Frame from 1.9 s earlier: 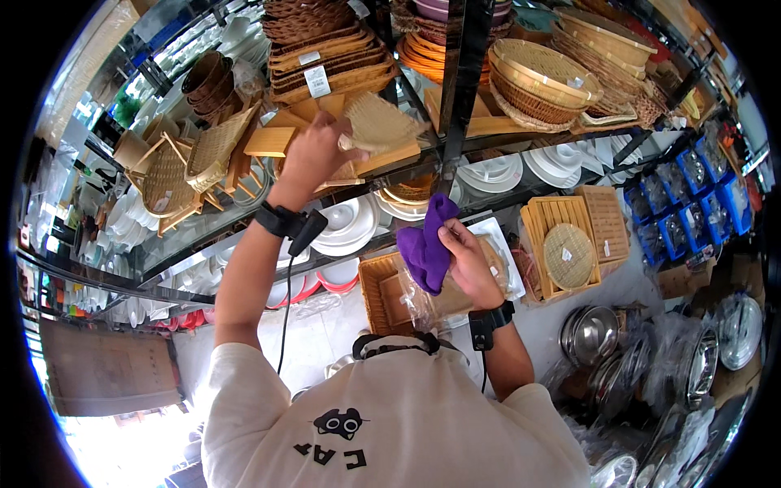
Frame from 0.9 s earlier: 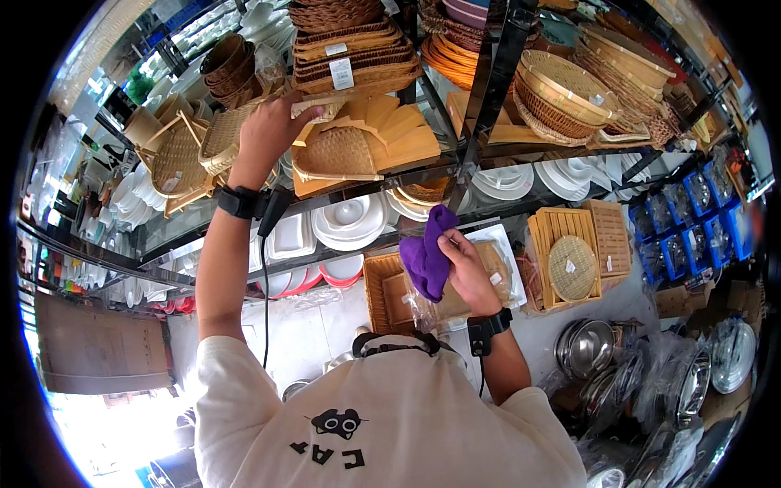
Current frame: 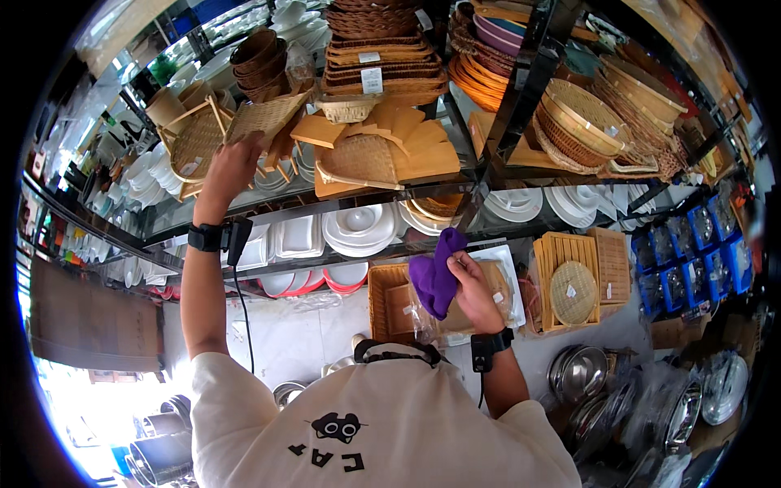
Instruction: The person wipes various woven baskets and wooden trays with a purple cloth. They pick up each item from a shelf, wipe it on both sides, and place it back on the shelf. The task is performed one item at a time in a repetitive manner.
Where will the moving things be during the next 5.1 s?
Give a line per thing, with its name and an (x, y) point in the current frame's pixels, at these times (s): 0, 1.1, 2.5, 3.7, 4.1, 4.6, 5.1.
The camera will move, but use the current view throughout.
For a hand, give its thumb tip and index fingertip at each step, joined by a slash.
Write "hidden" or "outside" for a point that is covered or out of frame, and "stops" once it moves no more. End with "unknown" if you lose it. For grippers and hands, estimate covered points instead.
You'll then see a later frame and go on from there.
purple cloth: (436, 276) (464, 242) (508, 285) (373, 308) (408, 331) (395, 292) (391, 320)
large woven bamboo scoop basket: (264, 121) (293, 186) (499, 286) (385, 292) (379, 305) (373, 320) (365, 288)
left hand: (258, 146)/(256, 142) (268, 276)/(267, 253) (482, 285)/(474, 264) (351, 279)/(357, 266) (351, 287)/(356, 274) (357, 299)/(360, 278) (337, 286)/(335, 266)
right hand: (452, 258)/(448, 261) (508, 237)/(491, 208) (505, 279)/(511, 268) (376, 338)/(370, 306) (425, 332)/(419, 308) (396, 320)/(408, 290) (406, 337)/(405, 314)

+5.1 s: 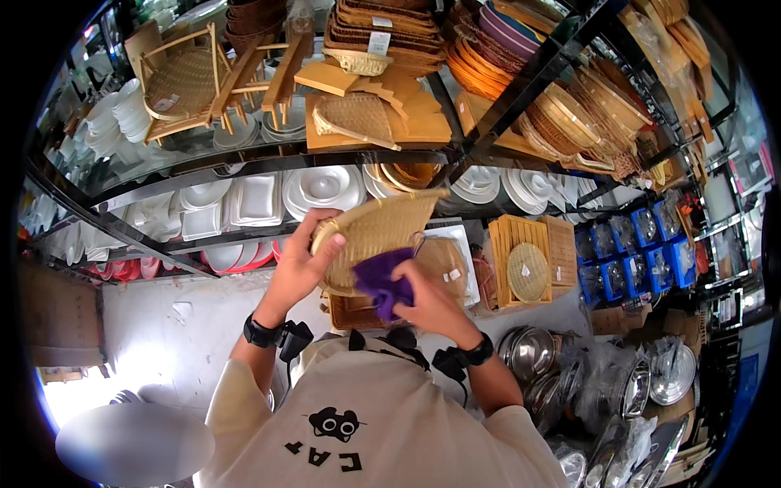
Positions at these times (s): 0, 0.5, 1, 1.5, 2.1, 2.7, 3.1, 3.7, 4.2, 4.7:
purple cloth: (384, 281) (424, 275) (453, 262) (474, 259) (470, 275) (457, 284) (448, 284) (446, 284) (448, 283) (479, 284)
large woven bamboo scoop basket: (376, 238) (365, 219) (387, 222) (404, 217) (378, 31) (359, 25) (359, 18) (363, 24) (380, 24) (378, 27)
left hand: (342, 237)/(336, 217) (306, 223)/(311, 195) (342, 288)/(359, 271) (354, 275)/(374, 268) (390, 60)/(391, 47) (383, 44)/(381, 33) (374, 46)/(375, 36) (371, 51)/(370, 42) (403, 47)/(401, 38) (525, 157)/(528, 148)
right hand: (400, 299)/(400, 274) (431, 263)/(416, 243) (459, 245)/(446, 233) (489, 244)/(472, 232) (487, 261)/(471, 249) (472, 270)/(459, 258) (463, 271)/(450, 259) (461, 272)/(447, 260) (465, 273)/(451, 261) (493, 274)/(480, 263)

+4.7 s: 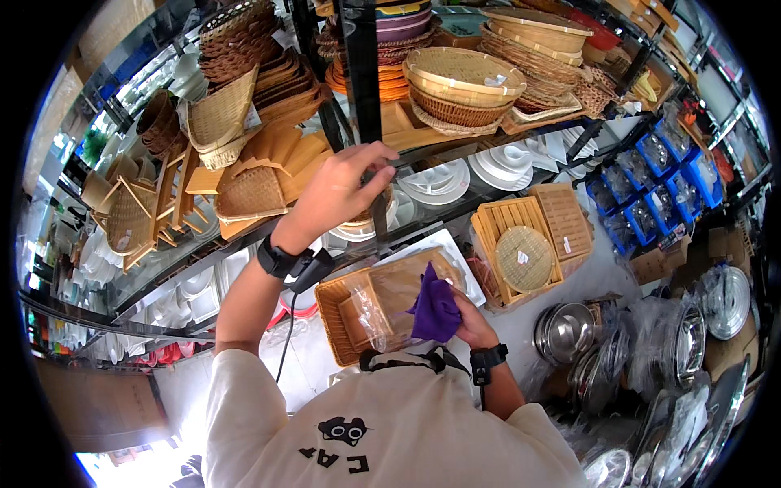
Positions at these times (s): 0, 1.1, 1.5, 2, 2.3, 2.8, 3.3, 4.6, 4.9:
purple cloth: (434, 307) (512, 284) (518, 285) (549, 253) (569, 254) (528, 296) (545, 297) (528, 276) (552, 247)
round woven bamboo tray with label: (464, 72) (467, 86) (470, 76) (514, 100) (523, 235) (483, 279) (472, 304) (505, 284) (551, 252)
left hand: (387, 171)/(388, 157) (454, 88)/(445, 75) (447, 90)/(445, 78) (481, 151)/(496, 133) (500, 289)/(522, 275) (451, 301)/(442, 270) (438, 308)/(441, 299) (487, 281)/(479, 282) (547, 247)/(535, 250)
right hand: (447, 292)/(432, 283) (520, 268)/(503, 262) (525, 269)/(510, 264) (572, 247)/(552, 236) (571, 256)/(559, 233) (524, 300)/(523, 272) (550, 295)/(563, 279) (532, 283)/(536, 261) (550, 249)/(553, 227)

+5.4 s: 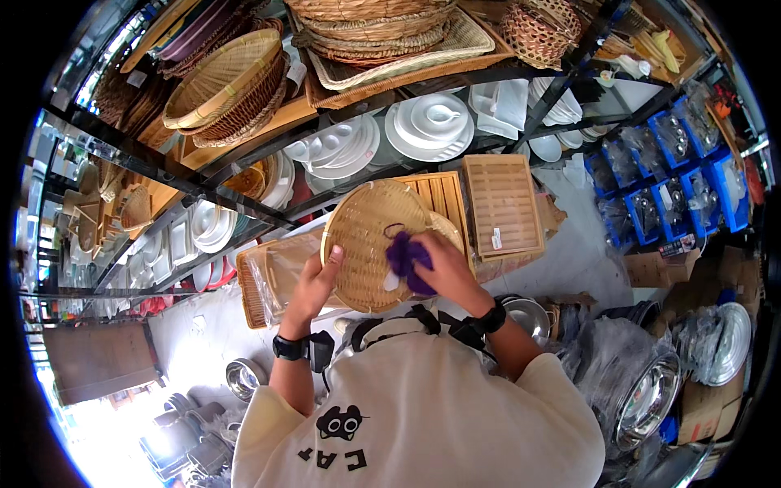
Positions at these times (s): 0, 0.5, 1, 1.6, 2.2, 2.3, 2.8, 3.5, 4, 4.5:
purple cloth: (409, 260) (448, 192) (453, 214) (388, 276) (374, 306) (361, 302) (353, 292) (315, 260) (356, 232) (428, 276)
round woven bamboo tray with label: (377, 245) (408, 247) (391, 235) (404, 263) (373, 283) (374, 287) (348, 279) (333, 278) (328, 278) (374, 261)
left hand: (340, 245)/(345, 258) (367, 240)/(369, 247) (338, 226)/(348, 235) (372, 239)/(370, 256) (322, 253)/(345, 260) (327, 257)/(339, 264) (297, 252)/(326, 257) (277, 252)/(307, 252) (266, 254)/(291, 247) (333, 245)/(351, 246)
right hand: (415, 263)/(413, 241) (454, 203)/(469, 170) (456, 231)/(458, 201) (397, 272)/(386, 247) (369, 305)/(367, 286) (359, 297)/(354, 277) (360, 292)/(346, 272) (317, 262)/(302, 239) (354, 232)/(360, 206) (427, 268)/(424, 266)

